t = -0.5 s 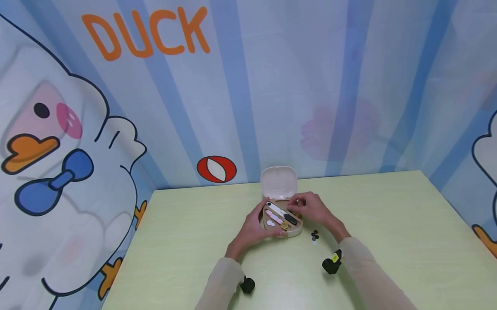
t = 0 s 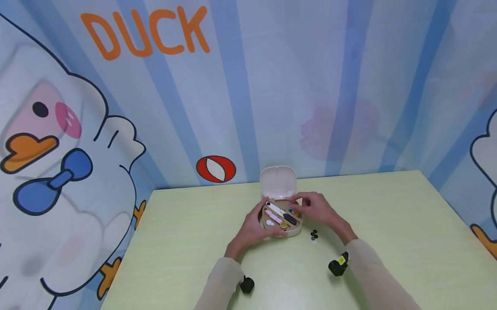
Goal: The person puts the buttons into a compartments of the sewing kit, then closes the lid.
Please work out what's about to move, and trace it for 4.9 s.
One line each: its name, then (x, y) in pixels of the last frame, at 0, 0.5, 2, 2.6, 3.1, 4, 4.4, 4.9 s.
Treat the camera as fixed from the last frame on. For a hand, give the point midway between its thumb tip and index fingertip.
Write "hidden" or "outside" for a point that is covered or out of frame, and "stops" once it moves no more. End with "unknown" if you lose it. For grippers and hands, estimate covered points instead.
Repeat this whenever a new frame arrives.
small black button: (315, 231) (315, 231) (315, 232) (314, 224) (302, 211) (290, 204) stops
right hand: (287, 202) (304, 211) (311, 228) (310, 219) (298, 207) (286, 200) (286, 199) (298, 202)

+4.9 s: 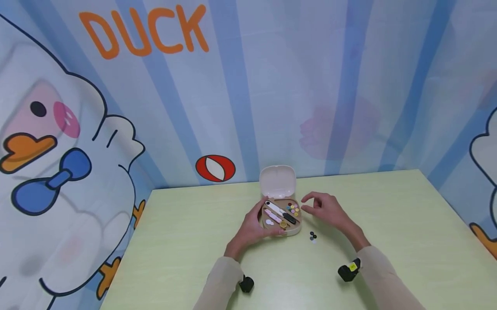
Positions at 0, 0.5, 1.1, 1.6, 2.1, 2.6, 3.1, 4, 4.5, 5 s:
small dark brown button: (315, 236) (315, 236) (314, 235) (315, 236) (315, 236) (311, 225) (298, 209) (293, 204) stops
right hand: (297, 201) (307, 219) (308, 230) (310, 232) (310, 232) (306, 218) (295, 205) (289, 199) (289, 199) (301, 205)

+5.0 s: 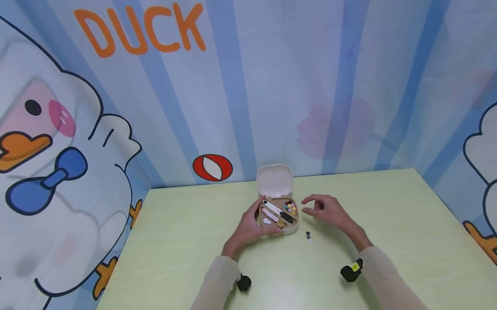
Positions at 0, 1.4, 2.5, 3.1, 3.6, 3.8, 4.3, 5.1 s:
small navy button: (308, 233) (308, 235) (308, 224) (290, 210) (285, 207) stops
right hand: (298, 204) (305, 230) (304, 218) (287, 204) (282, 202) (281, 202) (287, 198) (303, 227)

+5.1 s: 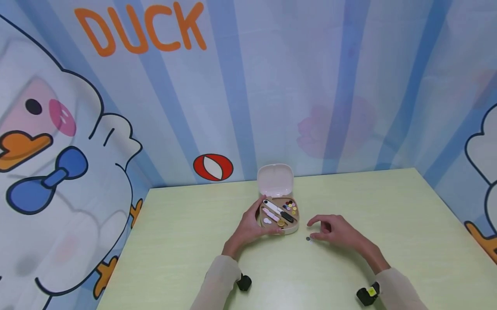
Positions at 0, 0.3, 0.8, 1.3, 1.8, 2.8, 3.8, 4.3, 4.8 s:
small white button: (311, 242) (311, 242) (310, 242) (310, 243) (310, 239) (289, 208) stops
right hand: (304, 226) (306, 233) (305, 237) (305, 237) (306, 230) (287, 206) (294, 208) (300, 227) (301, 233)

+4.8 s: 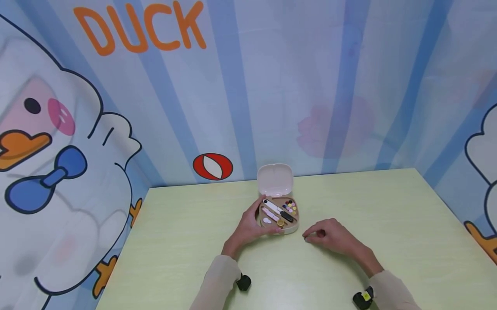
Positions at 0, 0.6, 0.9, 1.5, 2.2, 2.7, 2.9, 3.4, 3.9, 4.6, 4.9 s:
small gray button: (304, 238) (307, 239) (308, 238) (306, 226) (294, 208) (290, 206) (290, 205) (290, 205) (290, 205) (290, 205) hidden
right hand: (300, 233) (302, 233) (303, 233) (302, 220) (291, 205) (288, 203) (287, 202) (292, 197) (293, 177) (287, 175) (285, 188)

